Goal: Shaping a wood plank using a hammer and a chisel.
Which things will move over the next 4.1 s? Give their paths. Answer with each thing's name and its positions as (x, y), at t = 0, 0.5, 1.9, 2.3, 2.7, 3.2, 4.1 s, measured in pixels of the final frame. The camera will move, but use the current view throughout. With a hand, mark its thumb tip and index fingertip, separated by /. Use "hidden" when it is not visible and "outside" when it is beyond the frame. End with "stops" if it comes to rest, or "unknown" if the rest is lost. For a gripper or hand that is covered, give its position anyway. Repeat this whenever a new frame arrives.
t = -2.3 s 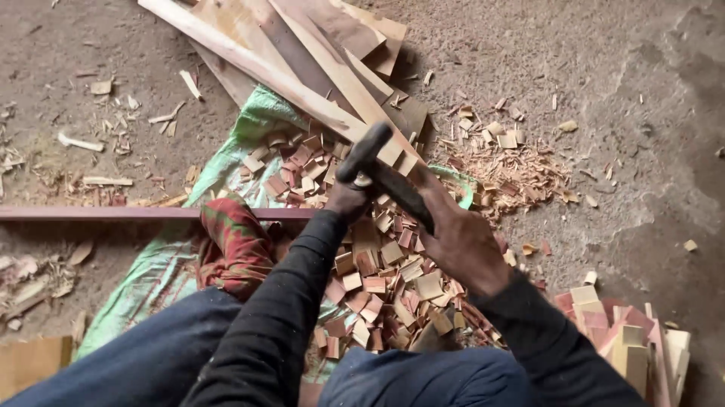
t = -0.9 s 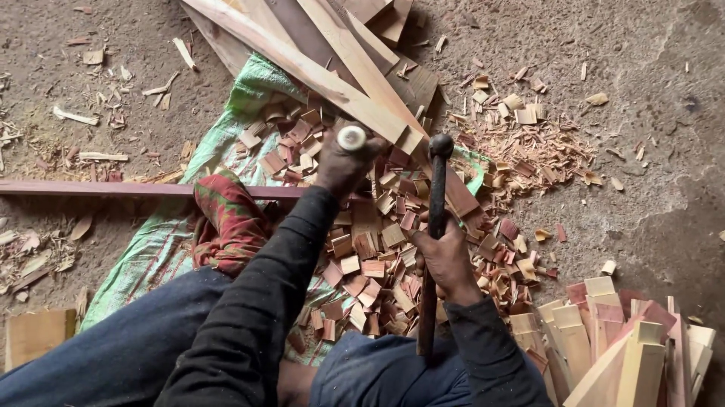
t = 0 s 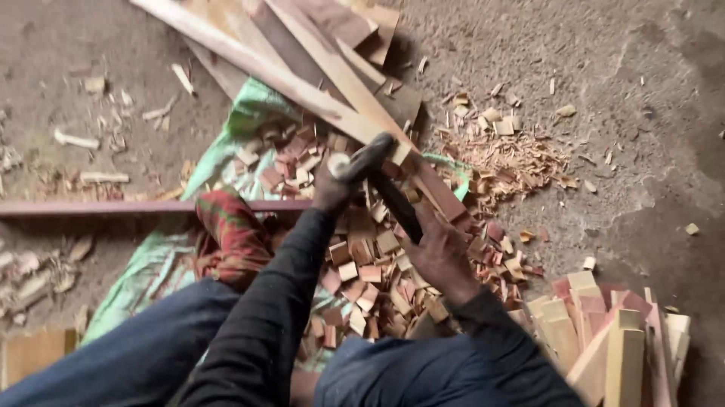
dark metal hammer: (389, 190) (425, 230) (491, 174) (414, 180) (406, 195) (392, 191) (433, 207)
chisel with yellow handle: (340, 167) (340, 151) (364, 161) (362, 178) (360, 187) (357, 174) (351, 147)
left hand: (359, 168)/(353, 155) (373, 147)/(364, 153) (389, 166)/(379, 158) (386, 184)/(380, 170) (386, 192)/(386, 168) (381, 195)/(379, 171) (384, 151)/(372, 154)
right hand: (413, 238)/(414, 222) (403, 242)/(417, 243) (447, 219)/(461, 192) (424, 217)/(427, 177) (425, 228)/(428, 212) (412, 223)/(417, 199) (414, 228)/(429, 227)

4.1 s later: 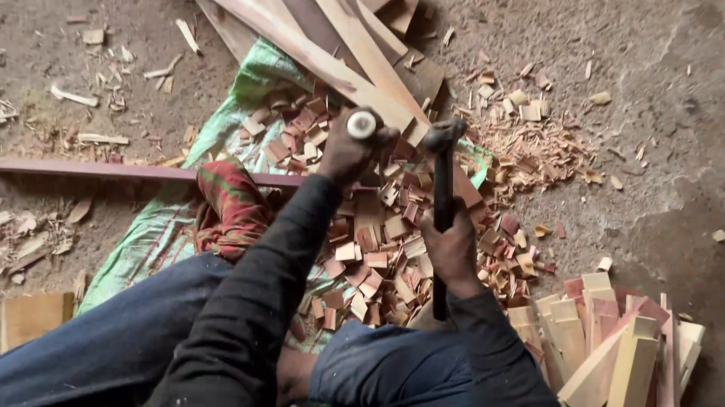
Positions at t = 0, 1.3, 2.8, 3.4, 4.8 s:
dark metal hammer: (443, 198) (438, 203) (396, 180) (422, 189) (409, 250)
chisel with yellow handle: (361, 129) (373, 117) (361, 178) (374, 159) (418, 212)
left hand: (396, 135)/(383, 137) (403, 124)/(394, 124) (392, 175)/(388, 146) (392, 172)/(393, 148) (470, 236)/(514, 178)
right hand: (422, 219)/(438, 218) (418, 219)/(431, 216) (430, 210)/(429, 190) (422, 206)/(424, 183) (423, 203)/(428, 181)

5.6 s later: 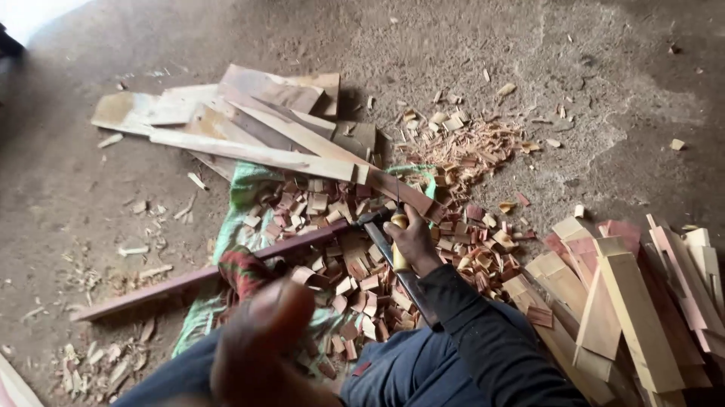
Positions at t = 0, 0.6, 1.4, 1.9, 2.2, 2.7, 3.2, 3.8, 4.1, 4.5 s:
dark metal hammer: (391, 258) (401, 280) (404, 287) (401, 282) (415, 304) (408, 279) (410, 282) (412, 284) (408, 254) (485, 181)
chisel with yellow handle: (400, 230) (406, 247) (408, 255) (403, 248) (397, 253) (307, 195) (322, 185) (320, 190) (327, 194) (345, 209)
long narrow reddish wood plank: (215, 270) (206, 272) (202, 261) (195, 283) (181, 276) stops
left hand: (366, 233)/(355, 181) (322, 246)/(309, 230) (329, 242)/(322, 241) (328, 255)/(313, 250) (375, 272)/(382, 238) (331, 189)/(323, 190) (331, 182)/(322, 172) (342, 179)/(335, 189) (350, 189)/(344, 193) (365, 210)/(358, 202)
right hand: (387, 224)/(405, 206) (390, 241)/(407, 222) (392, 248)/(414, 225) (389, 241)/(404, 226) (392, 236)/(382, 239) (393, 281)/(403, 262) (396, 284)/(404, 272) (398, 284)/(404, 272) (393, 263)/(398, 236) (419, 225)/(421, 210)

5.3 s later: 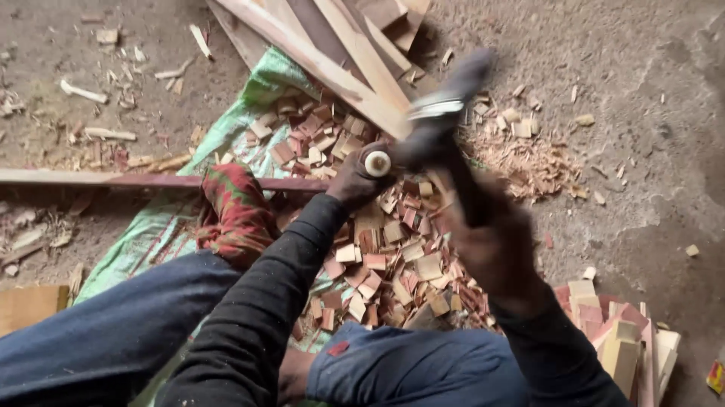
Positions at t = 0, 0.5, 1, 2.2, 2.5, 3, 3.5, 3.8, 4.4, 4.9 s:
dark metal hammer: (459, 170) (528, 189) (404, 193) (442, 208) (438, 209) (595, 192) (586, 203) (428, 186) (456, 224) (448, 222)
chisel with yellow handle: (377, 165) (377, 161) hidden (364, 119) (368, 122) (390, 145) (391, 152) (385, 145) (371, 128) (375, 124)
left hand: (399, 175)/(398, 155) (397, 173)/(393, 153) (390, 173)/(392, 152) (399, 115)/(381, 126) (403, 121)/(382, 131) (417, 152)/(408, 150) (409, 168)/(411, 147) (396, 165)/(390, 148) (407, 127)/(391, 136) (407, 125)/(392, 133)
right hand: (446, 203)/(452, 188) (440, 204)/(439, 199) (435, 208)/(439, 190) (421, 223)/(435, 226) (421, 223)/(434, 226) (507, 197)/(533, 184) (436, 219)/(435, 181) (446, 214)/(448, 182) (431, 224)/(445, 230) (424, 228)/(435, 220)

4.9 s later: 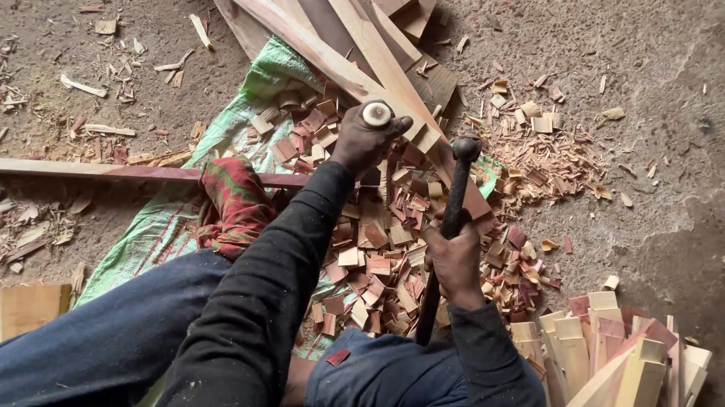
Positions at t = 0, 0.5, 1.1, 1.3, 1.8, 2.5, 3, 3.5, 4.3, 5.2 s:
dark metal hammer: (451, 220) (449, 221) (422, 173) (608, 160) (465, 189) (443, 202) (452, 220) (448, 223) (452, 226) (495, 162)
chisel with yellow handle: (376, 119) (395, 128) (378, 159) (390, 147) (391, 155) (370, 141) (368, 111) (367, 113) (375, 115) (392, 146)
left hand: (409, 119)/(394, 128) (418, 137)/(407, 130) (408, 160)/(411, 137) (416, 164)/(411, 146) (412, 166)/(408, 155) (402, 156)/(392, 151) (403, 108)/(384, 120) (402, 112)/(384, 124) (404, 114)/(394, 114) (416, 162)/(414, 145)
right hand: (426, 226)/(437, 218) (427, 228)/(437, 222) (453, 196)/(461, 155) (444, 198)/(439, 163) (448, 208)/(446, 194) (427, 226)/(447, 209) (429, 223)/(440, 218) (423, 225)/(434, 216) (428, 231)/(438, 222) (491, 196)/(476, 195)

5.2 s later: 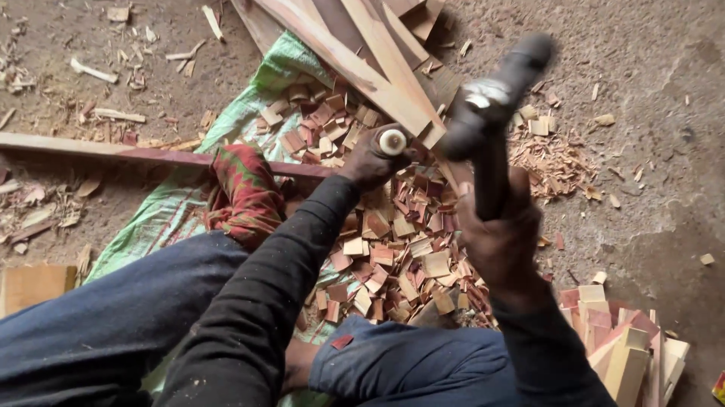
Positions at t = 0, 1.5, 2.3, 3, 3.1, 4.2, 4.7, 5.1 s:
dark metal hammer: (491, 158) (447, 223) (447, 215) (445, 212) (458, 198) (407, 175) (448, 236) (446, 232)
chisel with yellow handle: (391, 144) (319, 163) (367, 117) (378, 137) (369, 141) hidden (369, 127) (371, 128)
long narrow reddish wood plank: (183, 158) (191, 162) (212, 157) stops
left hand: (414, 160)/(412, 143) (357, 171)/(344, 176) (401, 124)/(386, 109) (404, 139)/(390, 134) (400, 145)/(389, 135) (388, 176)/(391, 152) (401, 123)/(392, 129) (403, 124)/(393, 133)
right hand: (486, 190)/(473, 190) (427, 220)/(434, 211) (424, 217)/(434, 207) (423, 218)/(432, 210) (435, 215)/(445, 204) (438, 206)/(437, 187) (429, 223)/(437, 217) (426, 224)/(434, 216)

